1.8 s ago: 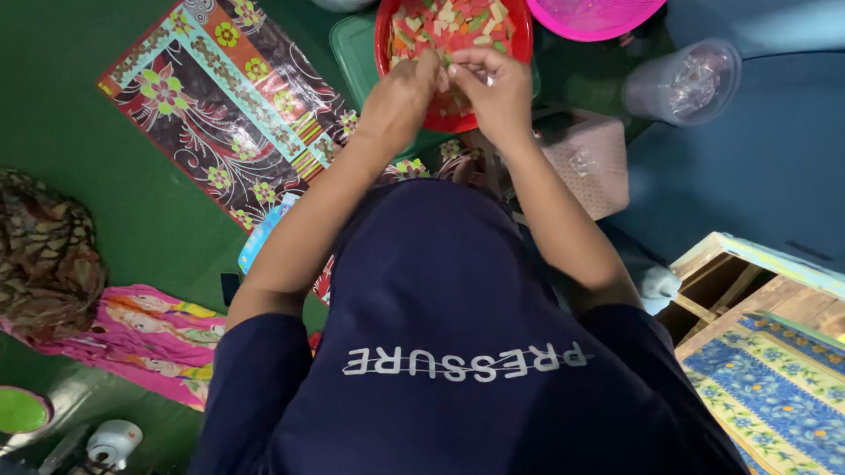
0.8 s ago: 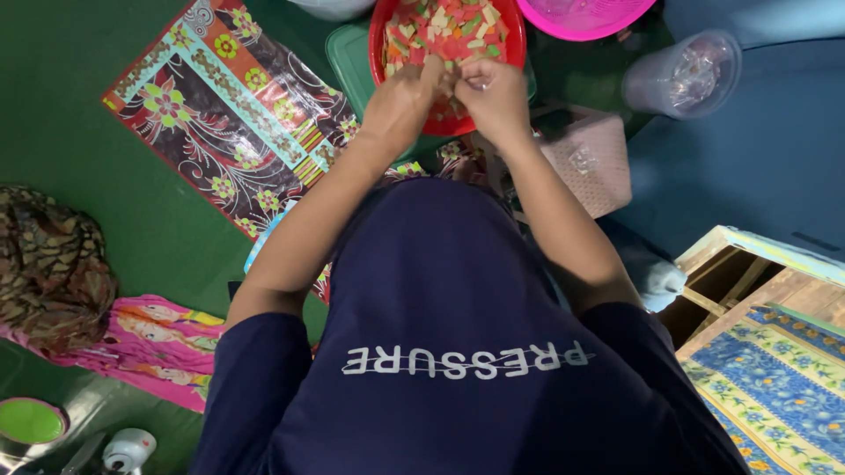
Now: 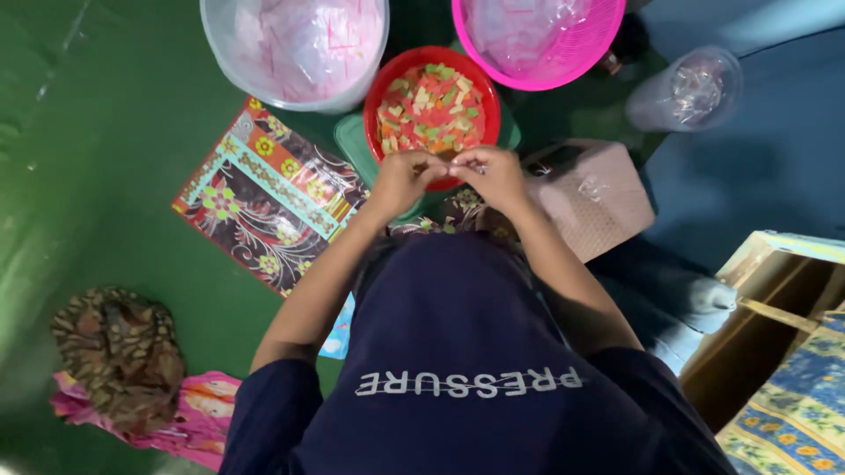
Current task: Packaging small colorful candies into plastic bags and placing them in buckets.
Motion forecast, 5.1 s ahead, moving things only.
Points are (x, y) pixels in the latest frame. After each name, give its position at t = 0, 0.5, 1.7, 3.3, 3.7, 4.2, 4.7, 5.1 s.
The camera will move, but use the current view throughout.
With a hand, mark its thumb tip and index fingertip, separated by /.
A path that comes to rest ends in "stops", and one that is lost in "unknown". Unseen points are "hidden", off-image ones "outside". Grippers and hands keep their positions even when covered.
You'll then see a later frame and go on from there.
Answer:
small clear plastic bag: (445, 164) (476, 156) hidden hidden hidden hidden hidden hidden
small clear plastic bag: hidden hidden hidden (504, 206) (497, 207) (484, 190) (449, 159) (437, 153)
left hand: (448, 172)/(447, 169) (461, 156)/(467, 157) (523, 45)/(520, 47) (509, 215)/(508, 215) (495, 207)/(487, 218) (482, 197)/(481, 190) (448, 162)/(445, 152) (417, 168)/(418, 166)
right hand: (451, 170)/(453, 159) (480, 173)/(495, 147) (592, 250)/(591, 247) (638, 177)/(638, 169) (540, 190)/(529, 175) (487, 192)/(493, 171) (459, 164)/(472, 155) (458, 151)/(475, 137)

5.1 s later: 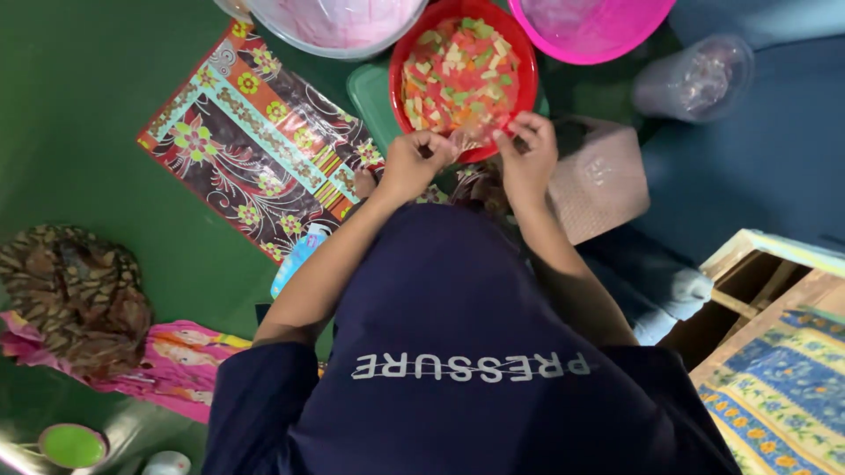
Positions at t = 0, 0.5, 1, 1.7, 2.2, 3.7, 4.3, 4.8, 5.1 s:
small clear plastic bag: (473, 136) (464, 152) (461, 152) (414, 143) (454, 123) (458, 136) (448, 153) (441, 162) (444, 163)
left hand: (451, 150)/(452, 148) (461, 153)/(460, 147) (442, 172)/(453, 148) (408, 152)/(407, 146) (434, 125)/(442, 104) (460, 140)/(463, 140) (450, 165)/(445, 163) (444, 171)/(441, 169) (444, 176)/(439, 162)
right hand: (495, 136)/(515, 123) (474, 151)/(475, 145) (469, 147)/(470, 140) (460, 119)/(449, 99) (481, 113)/(482, 104) (463, 143)/(465, 137) (453, 164)/(455, 158) (447, 173)/(446, 168) (446, 157)/(448, 155)

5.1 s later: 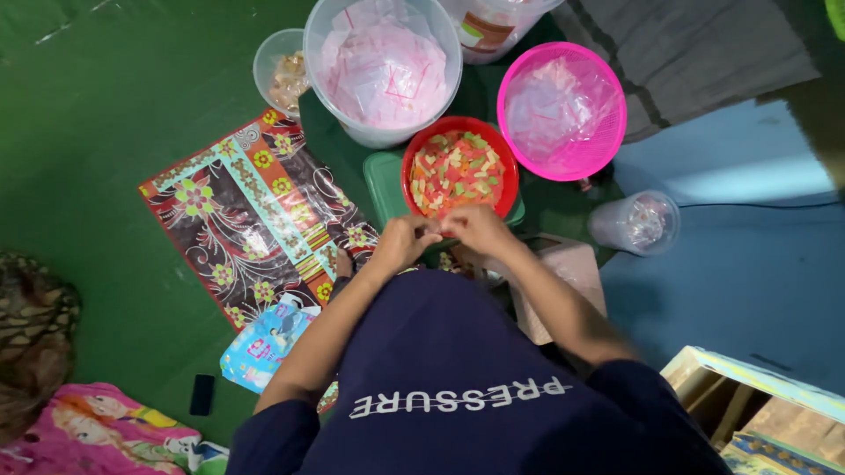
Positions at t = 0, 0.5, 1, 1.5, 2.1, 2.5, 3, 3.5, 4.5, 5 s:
small clear plastic bag: hidden hidden hidden hidden hidden (558, 142) (484, 219) (461, 229) (463, 224) (459, 213)
left hand: (441, 238)/(438, 226) (400, 255)/(397, 244) (394, 279)/(388, 269) (408, 291)/(401, 288) (406, 293)/(404, 283) (443, 269)/(439, 260) (489, 236)/(480, 222) (462, 242)/(459, 231) (467, 236)/(462, 234) (452, 238)/(459, 227)
right hand: (444, 223)/(446, 222) (553, 38)/(557, 25) (526, 159)/(541, 141) (530, 133)/(544, 143) (548, 151)/(551, 145) (556, 144)/(557, 131) (482, 224)/(490, 207) (460, 239)/(460, 231) (472, 226)/(468, 223) (462, 231)/(463, 223)

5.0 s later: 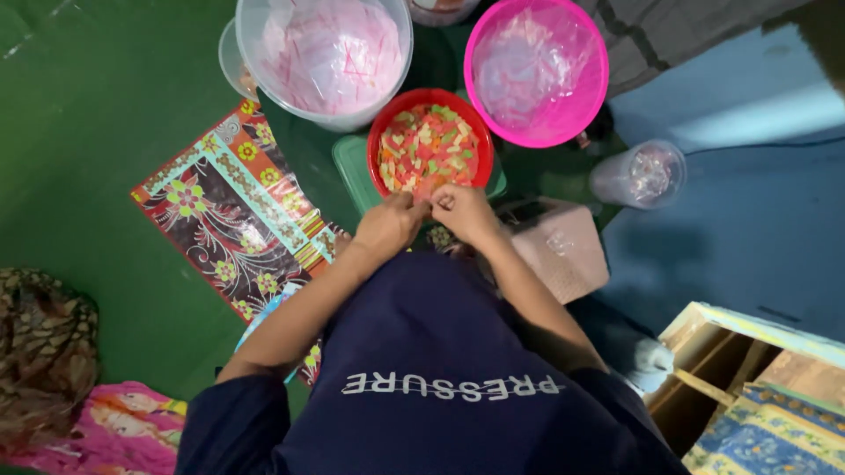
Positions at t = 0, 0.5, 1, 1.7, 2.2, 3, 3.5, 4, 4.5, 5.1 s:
small clear plastic bag: (426, 193) (401, 206) (388, 204) (423, 185) (426, 177) (424, 180) (427, 190) (446, 184) hidden hidden
left hand: (420, 220)/(426, 207) (393, 213)/(396, 215) (390, 208)/(388, 207) (415, 192)/(417, 193) (422, 185)/(413, 168) (424, 183)/(422, 164) (426, 202)/(424, 193) (438, 179)/(440, 178) unknown
right hand: (433, 210)/(433, 202) (422, 191)/(426, 158) (427, 182)/(425, 177) (466, 163)/(455, 161) (452, 170)/(449, 158) (430, 197)/(432, 171) (433, 194)/(431, 184) (444, 196)/(457, 173) (531, 241)/(531, 236) (562, 300)/(563, 292)

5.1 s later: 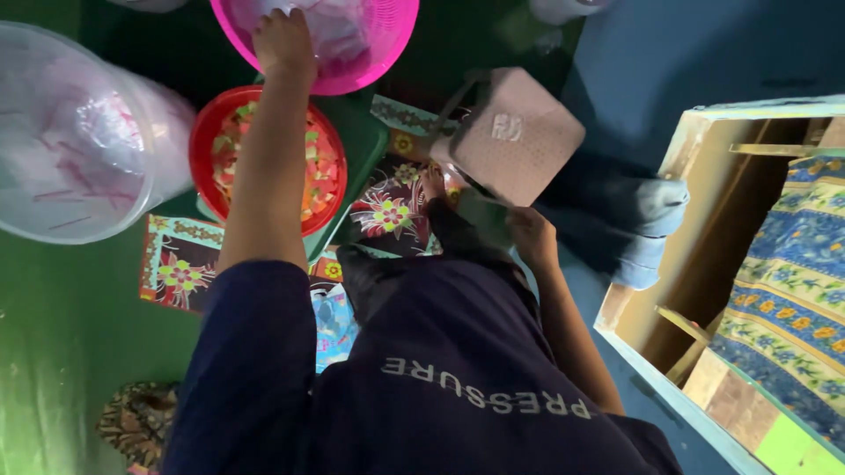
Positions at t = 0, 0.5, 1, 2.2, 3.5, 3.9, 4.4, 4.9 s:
small clear plastic bag: hidden hidden hidden (329, 214) (302, 232) (305, 221) (291, 244) (253, 270)
left hand: (296, 46)/(292, 17) (303, 55)/(292, 28) (321, 29)/(309, 16) (335, 232)/(315, 214) (312, 242)/(290, 230) (298, 221)/(287, 222) (290, 270)/(299, 251) (258, 284)/(256, 284)
right hand: (512, 224)/(511, 212) (490, 238)/(494, 224) (485, 243)/(494, 244) (334, 221)/(328, 199) (306, 232)/(308, 222) (311, 220)/(321, 207) (293, 242)/(295, 234) (301, 212)/(285, 194)

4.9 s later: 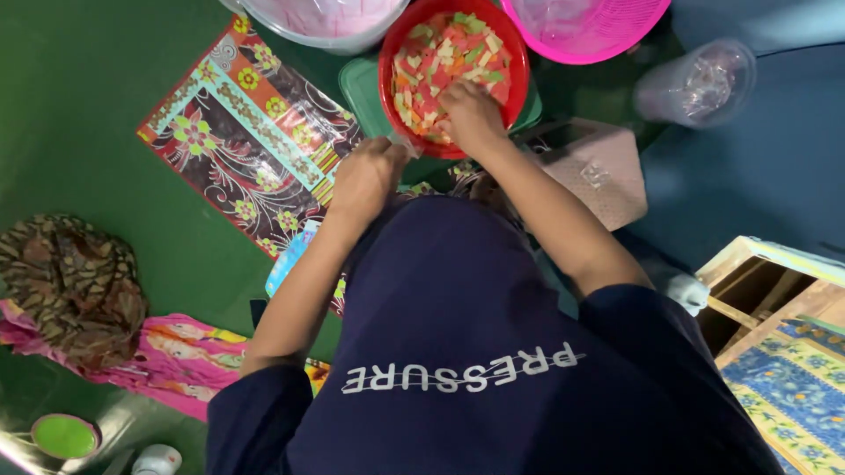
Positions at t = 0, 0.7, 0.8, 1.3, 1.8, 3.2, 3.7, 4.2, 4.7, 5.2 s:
small clear plastic bag: (407, 145) (419, 112) (425, 112) (434, 115) (440, 115) outside hidden hidden hidden hidden
small clear plastic bag: hidden hidden hidden hidden hidden hidden hidden hidden outside (541, 114)
pinch of colorful candies: hidden (473, 100) (476, 100) (455, 110) (451, 110) hidden hidden hidden hidden hidden
left hand: (404, 161)/(398, 160) (405, 127)/(403, 132) (411, 128)/(413, 128) (429, 122)/(422, 108) (441, 119)/(425, 109) outside outside (545, 10)/(558, 0) outside/(552, 1) (519, 134)/(524, 134)
right hand: (442, 127)/(443, 102) (466, 102)/(461, 89) (479, 87)/(468, 86) (466, 106)/(451, 97) (462, 110)/(444, 93) (547, 145)/(545, 140) (573, 212)/(571, 208) (597, 244)/(595, 240) (593, 234)/(592, 230) (525, 145)/(531, 134)

